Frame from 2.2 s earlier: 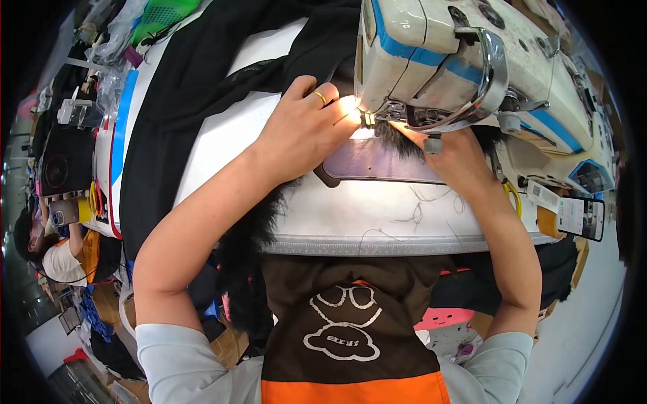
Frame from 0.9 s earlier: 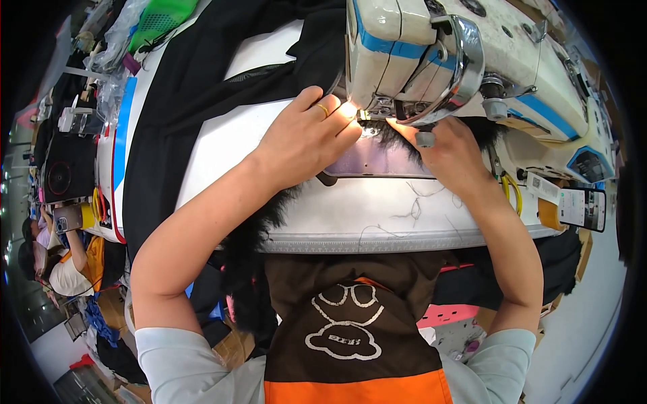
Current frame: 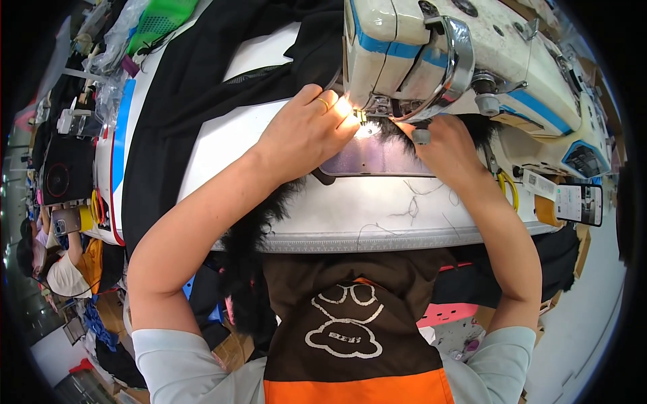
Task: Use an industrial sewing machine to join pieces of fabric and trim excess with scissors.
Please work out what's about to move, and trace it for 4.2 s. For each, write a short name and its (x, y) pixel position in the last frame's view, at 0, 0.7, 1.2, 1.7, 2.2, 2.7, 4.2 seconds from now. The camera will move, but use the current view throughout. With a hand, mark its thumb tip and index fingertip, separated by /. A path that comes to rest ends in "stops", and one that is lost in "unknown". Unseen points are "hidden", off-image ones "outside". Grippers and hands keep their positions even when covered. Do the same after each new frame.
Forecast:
black feather trim strip: (372, 126) (364, 127) (365, 127) (372, 127) (372, 126) (369, 124) (350, 127)
left hand: (335, 132)/(343, 126) (331, 134)/(336, 126) (325, 130)/(331, 124) (329, 130)/(333, 126) (327, 128)/(336, 120) (328, 124)/(341, 115) (340, 182)/(327, 185)
right hand: (416, 143)/(417, 137) (409, 135)/(390, 119) (408, 134)/(419, 137) (417, 138)/(412, 130) (418, 138)/(405, 122) (416, 130)/(403, 117) (383, 126)/(364, 144)

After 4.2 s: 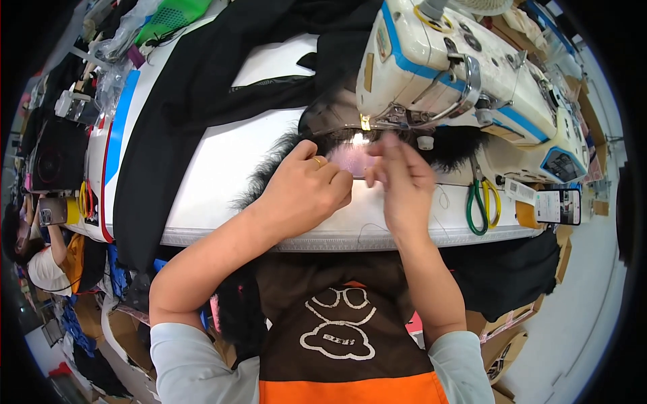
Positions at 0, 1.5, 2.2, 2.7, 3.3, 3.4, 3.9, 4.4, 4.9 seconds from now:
scissors with green and yellow handles: (479, 190) (479, 190) (479, 190) (483, 193) (450, 244) (430, 231) (490, 209) (480, 183) (480, 183)
black feather trim strip: (354, 135) (377, 136) stops
left hand: (339, 187)/(328, 189) (361, 134)/(349, 133) (344, 155)/(357, 141) (368, 170)/(373, 165) (364, 174)/(374, 165) (362, 171)/(373, 162) (352, 133)/(359, 125) (360, 129)/(354, 129) (354, 135)/(351, 136)
right hand: (385, 136)/(365, 151) (397, 130)/(403, 138) (368, 187)/(371, 204) (475, 209)/(483, 187) (450, 267)/(459, 231) (437, 255)/(441, 218) (488, 228)/(498, 208) (409, 152)/(406, 135) (397, 140)/(395, 126)

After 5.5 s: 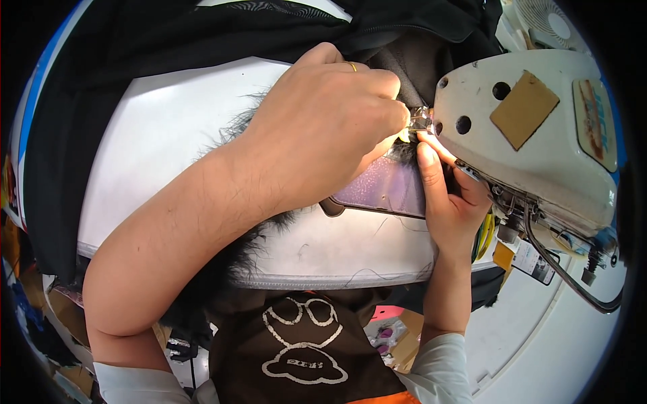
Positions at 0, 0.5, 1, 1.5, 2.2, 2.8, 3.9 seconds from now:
black fabric garment: (364, 25) (364, 25) (364, 25) (360, 35) (350, 27) (344, 26) (350, 29)
black feather trim strip: (403, 151) (403, 151) (409, 159) (378, 151) (376, 138) (370, 131) (376, 128)
left hand: (382, 132)/(372, 131) (385, 134)/(379, 131) (384, 156)/(408, 144) (361, 192)/(371, 186) (353, 116)/(364, 104) (348, 118)/(370, 113) (357, 121)/(368, 114)
right hand: (424, 153)/(423, 138) (415, 146)/(417, 131) (412, 170)/(413, 159) (390, 171)/(387, 143) (392, 160)/(401, 131) (396, 152)/(397, 134) (401, 150)/(404, 130)

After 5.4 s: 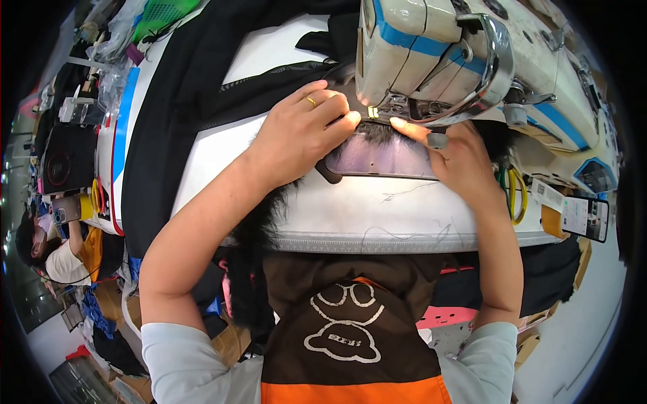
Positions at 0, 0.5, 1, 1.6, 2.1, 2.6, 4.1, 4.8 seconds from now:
black feather trim strip: (371, 131) (379, 129) (381, 127) (381, 125) (381, 123) (377, 124) (370, 131) (368, 133)
left hand: (337, 130)/(352, 119) (343, 131)/(353, 121) (345, 127)/(354, 118) (346, 120)/(352, 113) (346, 120)/(350, 115) (344, 122)/(352, 115) (337, 131)/(355, 112) (336, 134)/(354, 118)
right hand: (430, 140)/(408, 128) (435, 147)/(430, 130) (431, 138)/(425, 129) (428, 132)/(424, 124) (430, 131)/(426, 122) (436, 134)/(425, 116) (420, 137)/(418, 133) (413, 138)/(425, 142)

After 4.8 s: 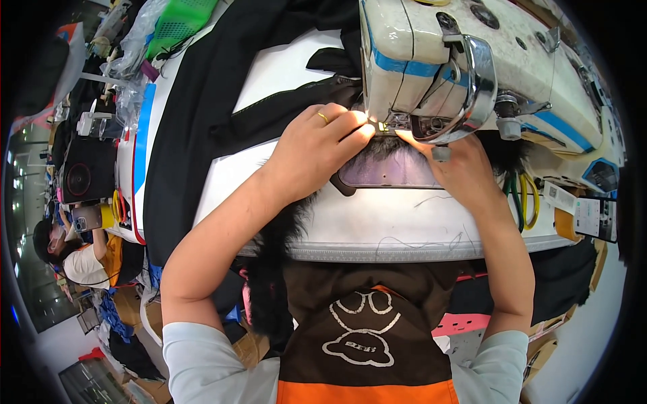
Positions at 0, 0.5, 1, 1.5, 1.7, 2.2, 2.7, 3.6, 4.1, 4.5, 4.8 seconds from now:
black feather trim strip: (380, 145) (387, 143) (391, 143) (394, 139) (394, 140) (399, 137) (400, 136) (389, 139) (396, 144) (395, 142) (383, 138)
left hand: (349, 148)/(366, 131) (351, 152)/(362, 142) (354, 152)/(363, 143) (355, 148)/(365, 138) (356, 147)/(366, 137) (359, 144)/(367, 135) (360, 142)/(368, 133) (372, 143)/(360, 118) (368, 158)/(363, 153) (362, 162)/(352, 161) (356, 147)/(344, 149)
right hand: (425, 148)/(437, 151) (432, 153)/(430, 146) (436, 161)/(437, 143) (435, 143)/(438, 143) (435, 143)/(436, 141) (442, 145)/(442, 141) (435, 138)/(437, 128) (433, 151)/(427, 132) (398, 167)/(386, 139) (417, 140)/(399, 162) (397, 135)/(381, 159)

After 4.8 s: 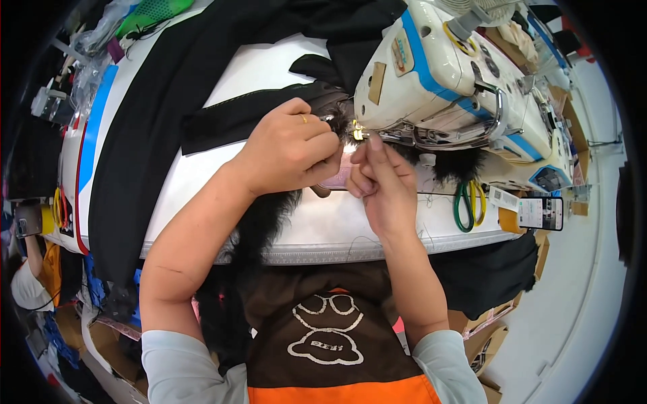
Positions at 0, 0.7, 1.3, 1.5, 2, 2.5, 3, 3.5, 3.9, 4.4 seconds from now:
black feather trim strip: (358, 144) (365, 148) (375, 147) stops
left hand: (332, 152)/(323, 152) (339, 150)/(326, 152) (347, 152)/(369, 139) (345, 145)/(365, 134) (343, 140)/(358, 131) (324, 162)/(338, 158) (321, 158)/(334, 155) (324, 157)/(336, 155) (325, 156)/(338, 155) (327, 154)/(340, 151)
right hand: (378, 142)/(359, 164) (390, 167)/(382, 190) (403, 142)/(403, 143) (390, 126)/(393, 129) (389, 157)/(385, 162) (456, 204)/(459, 198) (519, 190)/(520, 189) stops

